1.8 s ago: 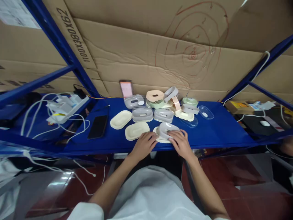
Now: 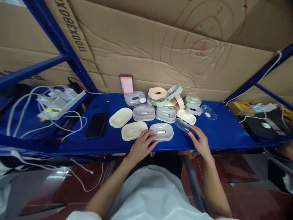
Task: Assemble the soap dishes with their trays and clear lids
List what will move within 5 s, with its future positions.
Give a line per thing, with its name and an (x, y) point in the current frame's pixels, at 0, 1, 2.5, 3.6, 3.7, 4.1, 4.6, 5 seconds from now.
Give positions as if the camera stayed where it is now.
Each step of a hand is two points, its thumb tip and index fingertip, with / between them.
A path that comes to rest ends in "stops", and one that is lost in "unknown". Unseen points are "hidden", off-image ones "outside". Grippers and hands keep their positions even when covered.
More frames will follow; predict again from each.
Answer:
grey slotted soap tray: (162, 131) (161, 134) (115, 108) (117, 108) stops
clear oval lid: (184, 126) (161, 131) (114, 105) (117, 106) stops
cream soap dish base: (134, 131) (134, 131) (140, 143) (148, 133) (150, 132) (148, 131) (148, 132) (148, 136)
cream soap dish base: (121, 118) (121, 118) (121, 118) (179, 131) stops
grey slotted soap tray: (144, 112) (144, 112) (144, 112) (144, 112) (144, 112) (142, 112) (142, 112) (148, 121)
left hand: (156, 141)/(158, 137) (156, 142)/(158, 133) (138, 142)/(134, 133) (145, 142)/(148, 139) (147, 141)/(149, 137) (144, 140)/(146, 137) (144, 140)/(147, 138) (142, 143)/(143, 134)
right hand: (190, 133)/(189, 126) (168, 143)/(166, 134) (121, 115)/(116, 106) (178, 138)/(175, 131) (172, 131)/(168, 125) (143, 109)/(141, 108) (145, 114)/(145, 113) (151, 128)/(149, 126)

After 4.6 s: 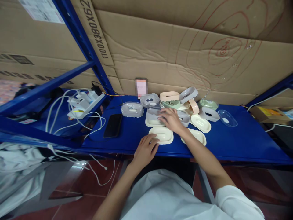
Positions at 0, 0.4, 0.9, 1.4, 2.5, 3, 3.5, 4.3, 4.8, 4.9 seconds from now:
cream soap dish base: (161, 136) (161, 140) (162, 144) (160, 146) hidden hidden hidden hidden hidden hidden
grey slotted soap tray: (156, 115) (163, 125) (162, 136) (160, 137) (159, 138) (159, 137) (158, 138) (132, 126) stops
clear oval lid: hidden (157, 111) (157, 111) (157, 111) (159, 136) (159, 135) (158, 136) (131, 124) stops
cream soap dish base: (153, 123) (153, 123) (153, 123) (153, 123) (153, 123) (153, 123) (153, 123) (155, 123) (160, 135) (159, 135)
peach slotted soap tray: (169, 96) (169, 96) (169, 96) (169, 96) (169, 96) (169, 96) (169, 96) (169, 96) (167, 98) (164, 110)
left hand: (157, 144)/(159, 141) (155, 146)/(156, 138) (156, 147)/(158, 142) (155, 146)/(156, 142) (154, 145)/(154, 136) (155, 144)/(154, 135) (153, 146)/(152, 138) (146, 138)/(151, 130) (156, 143)/(160, 138) (154, 143)/(157, 136)
right hand: (158, 117)/(158, 116) (165, 133)/(163, 129) (165, 149)/(159, 143) (162, 112)/(162, 104) (168, 149)/(164, 140) (167, 146)/(160, 137) (165, 149)/(161, 138) (169, 126)/(163, 119) (170, 106)/(167, 103) (169, 120)/(165, 116)

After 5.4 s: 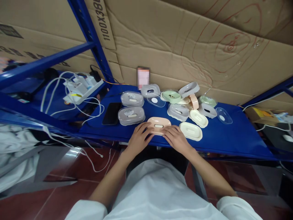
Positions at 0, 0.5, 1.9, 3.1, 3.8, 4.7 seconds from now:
cream soap dish base: (191, 131) (191, 131) (191, 131) (191, 131) (172, 129) (191, 127)
grey slotted soap tray: (131, 116) (131, 116) (133, 113) (135, 110) stops
clear oval lid: (131, 113) (131, 113) (133, 110) (135, 107) stops
peach slotted soap tray: (159, 125) (160, 125) (157, 130) (132, 125) stops
clear oval lid: (156, 101) (156, 100) (158, 128) (132, 123) stops
grey slotted soap tray: (178, 112) (178, 112) (178, 112) (178, 112) (178, 112) (171, 133)
left hand: (153, 134)/(155, 130) (154, 134)/(154, 130) (134, 123)/(133, 116) (126, 134)/(124, 126) (163, 140)/(165, 135) (158, 140)/(161, 136)
right hand: (165, 136)/(160, 133) (156, 104)/(156, 104) (159, 140)/(155, 126) (174, 119)/(173, 111) (182, 121)/(182, 113) (180, 141)/(176, 138)

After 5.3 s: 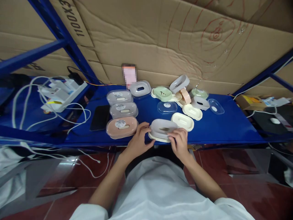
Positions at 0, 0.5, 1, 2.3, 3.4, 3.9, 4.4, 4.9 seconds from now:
cream soap dish base: (183, 122) (183, 122) (183, 122) (183, 122) (183, 122) (184, 121) (182, 120) (163, 125)
grey slotted soap tray: (164, 129) (159, 126) (159, 126) (159, 126) (159, 127) (130, 100) (117, 93) (117, 94)
clear oval lid: (167, 107) (167, 107) (164, 109) (159, 124) (159, 124) (129, 96) (116, 90) (116, 90)
left hand: (152, 139)/(152, 130) (153, 135)/(156, 131) (153, 136)/(155, 131) (154, 135)/(153, 123) (155, 136)/(154, 122) (130, 111)/(121, 96) (116, 99)/(106, 88) (160, 138)/(163, 131)
right hand: (171, 137)/(168, 134) (169, 125)/(165, 116) (166, 114)/(164, 106) (163, 136)/(160, 127) (164, 136)/(160, 126) (176, 133)/(177, 122) (177, 131)/(175, 122) (174, 128)/(170, 120)

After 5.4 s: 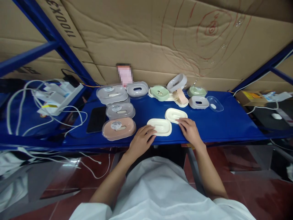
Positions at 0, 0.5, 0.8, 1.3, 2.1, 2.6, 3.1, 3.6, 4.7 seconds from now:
cream soap dish base: (159, 127) (159, 128) (159, 128) (158, 127) (158, 131) (159, 133) hidden hidden (161, 134)
cream soap dish base: (176, 116) (167, 120) (169, 118) (167, 112) stops
green slotted soap tray: (160, 93) (160, 93) (160, 93) (158, 92) (157, 124) (158, 125) (152, 128) (155, 133) (161, 126)
grey slotted soap tray: (199, 102) (199, 102) (199, 102) (199, 102) (199, 102) (200, 106) (161, 121) (156, 124) (194, 114)
left hand: (155, 135)/(158, 133) (155, 136)/(157, 128) (155, 136)/(157, 131) (155, 136)/(156, 135) (154, 135)/(157, 130) (154, 134)/(157, 130) (154, 134)/(152, 121) (154, 135)/(153, 123) (154, 135)/(156, 129)
right hand: (180, 124)/(176, 120) (174, 129)/(170, 125) (174, 126)/(171, 122) (160, 100)/(159, 94) (166, 137)/(160, 130) (194, 109)/(194, 105) (156, 131)/(155, 121) (156, 136)/(151, 126) (210, 111)/(208, 107)

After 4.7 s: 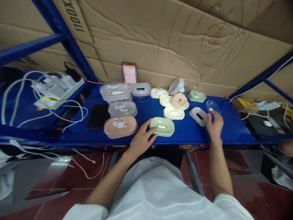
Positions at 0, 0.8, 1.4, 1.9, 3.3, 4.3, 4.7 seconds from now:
cream soap dish base: (174, 113) (174, 113) (174, 113) (174, 113) (174, 113) (173, 120) (167, 129)
green slotted soap tray: (162, 126) (162, 126) (161, 127) (159, 128) (123, 105) stops
clear oval lid: (182, 86) (192, 93) (161, 124) (159, 125) (122, 101) stops
grey slotted soap tray: (141, 89) (141, 89) (141, 89) (141, 89) (141, 90) (159, 120) (164, 122)
left hand: (155, 135)/(158, 129) (156, 135)/(157, 129) (156, 136)/(155, 121) (156, 136)/(155, 122) (154, 134)/(155, 133) (156, 130)/(159, 125) (161, 131)/(163, 127)
right hand: (209, 115)/(207, 111) (201, 99)/(197, 92) (164, 141)/(161, 129) (164, 139)/(159, 129) (148, 94)/(146, 95) (175, 128)/(172, 122) (170, 131)/(170, 121)

